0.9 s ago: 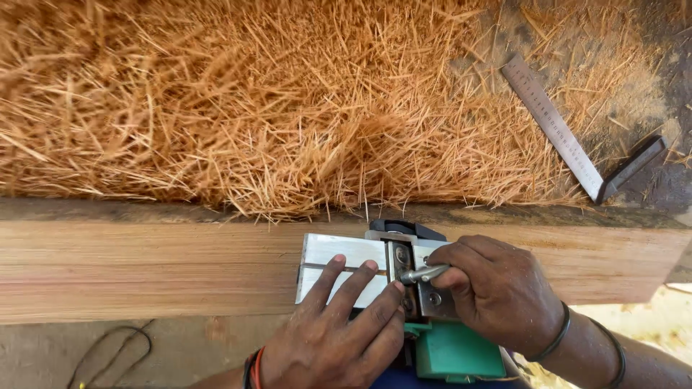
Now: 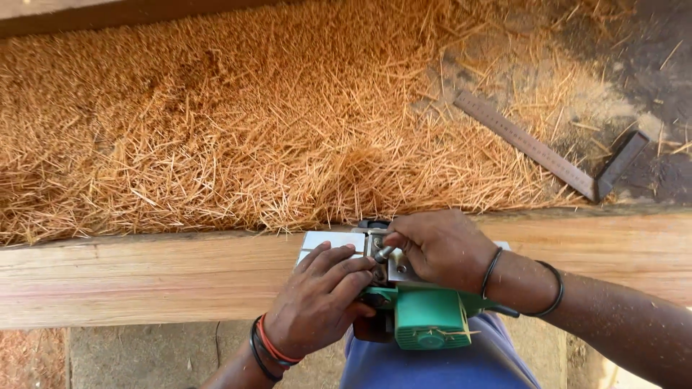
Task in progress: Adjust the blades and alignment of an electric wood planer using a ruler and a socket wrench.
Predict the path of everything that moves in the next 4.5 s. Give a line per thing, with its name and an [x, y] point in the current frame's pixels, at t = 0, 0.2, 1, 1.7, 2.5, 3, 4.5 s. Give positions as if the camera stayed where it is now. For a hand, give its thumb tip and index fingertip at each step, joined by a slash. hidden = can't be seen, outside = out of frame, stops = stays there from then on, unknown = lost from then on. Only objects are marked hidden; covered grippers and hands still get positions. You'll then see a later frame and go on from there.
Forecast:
metal T-handle socket wrench: [386, 253] [383, 247] [377, 226] [371, 219] [390, 248] [383, 248] [376, 250]
green electric wood planer: [409, 283] [404, 279] [391, 268] [378, 258] [380, 259] [377, 261] [387, 263]
left hand: [370, 311]/[371, 276] [368, 307]/[367, 274] [359, 299]/[361, 266] [356, 287]/[355, 262] [356, 287]/[358, 262] [351, 284]/[357, 264] [356, 290]/[359, 263]
right hand: [400, 244]/[395, 243] [396, 237]/[394, 241] [401, 226]/[381, 220] [384, 212]/[379, 218] [404, 250]/[383, 237] [393, 250]/[380, 251] [384, 244]/[380, 247]

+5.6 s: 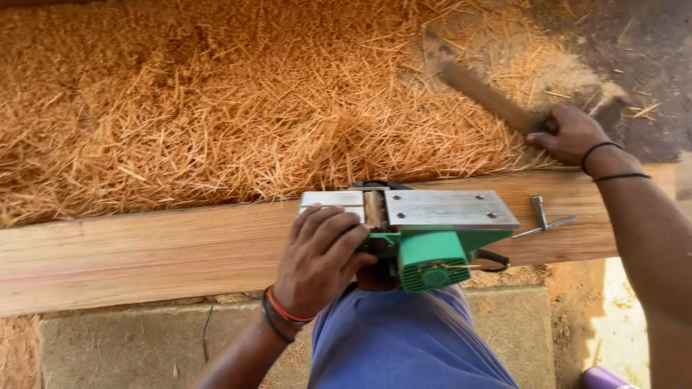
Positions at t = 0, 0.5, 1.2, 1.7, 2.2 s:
steel try square ruler with black handle: [519, 117] [450, 172] [434, 173] stops
green electric wood planer: [409, 230] [406, 224] stops
left hand: [373, 257]/[366, 226] [371, 252]/[373, 219] [370, 249]/[373, 213] stops
right hand: [531, 138]/[544, 128] [459, 180]/[447, 158] [441, 181]/[435, 164] stops

